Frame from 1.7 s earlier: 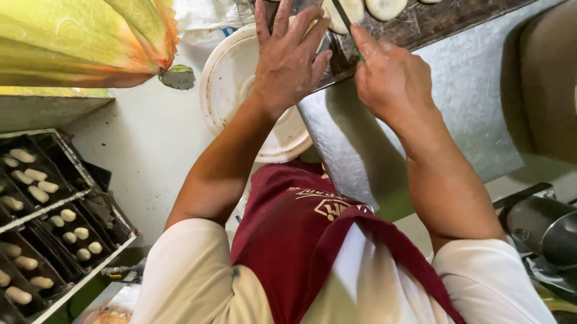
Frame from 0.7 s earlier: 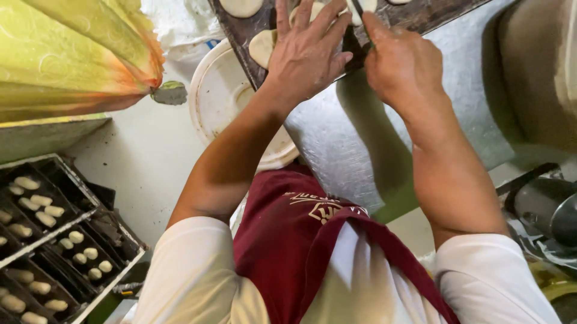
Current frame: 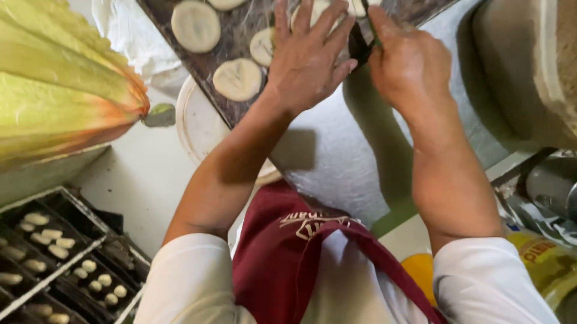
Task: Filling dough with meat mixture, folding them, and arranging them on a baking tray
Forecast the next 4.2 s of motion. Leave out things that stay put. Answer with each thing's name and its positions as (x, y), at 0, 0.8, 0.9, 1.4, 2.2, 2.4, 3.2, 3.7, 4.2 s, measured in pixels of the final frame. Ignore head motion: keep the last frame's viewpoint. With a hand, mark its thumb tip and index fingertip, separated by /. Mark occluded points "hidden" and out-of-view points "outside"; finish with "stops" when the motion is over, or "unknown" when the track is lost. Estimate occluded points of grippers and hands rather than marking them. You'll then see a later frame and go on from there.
green-handled knife: (371, 20) outside (423, 1) (460, 10) (298, 45) (276, 43) (225, 58) (242, 10) outside
left hand: (353, 62)/(349, 17) (401, 32)/outside (397, 23)/outside (417, 2)/outside (184, 60)/(160, 32) (186, 67)/(160, 40) (197, 69)/(185, 41) (220, 50)/(202, 18) (240, 30)/outside
right hand: (382, 54)/(375, 13) (428, 32)/outside (429, 45)/(429, 2) (463, 48)/(463, 0) (316, 84)/(310, 35) (293, 77)/(283, 36) (253, 82)/(229, 51) (267, 43)/(248, 8) (268, 27)/outside

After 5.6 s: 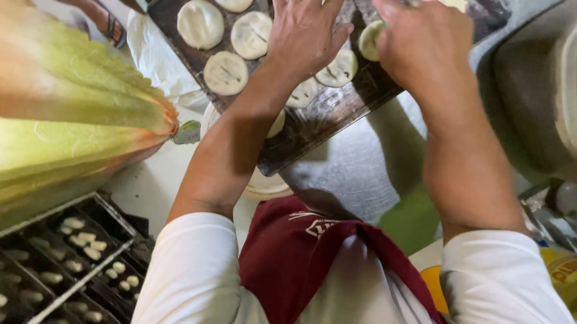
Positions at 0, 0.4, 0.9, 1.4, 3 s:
green-handled knife: hidden (419, 8) (398, 8) (376, 8) (244, 7)
left hand: (349, 31)/outside (368, 18)/outside outside outside (237, 29)/(223, 2)
right hand: (389, 35)/(375, 6) (430, 14)/outside outside (390, 42)/outside (279, 30)/(263, 12)

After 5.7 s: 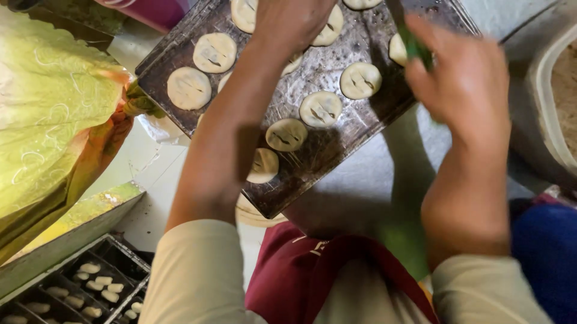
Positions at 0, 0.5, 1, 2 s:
green-handled knife: (408, 36) (456, 146) (446, 147) (441, 140)
right hand: (416, 57)/(407, 15) (450, 154)/(463, 137) (439, 144)/(452, 132) (458, 125)/(466, 125)

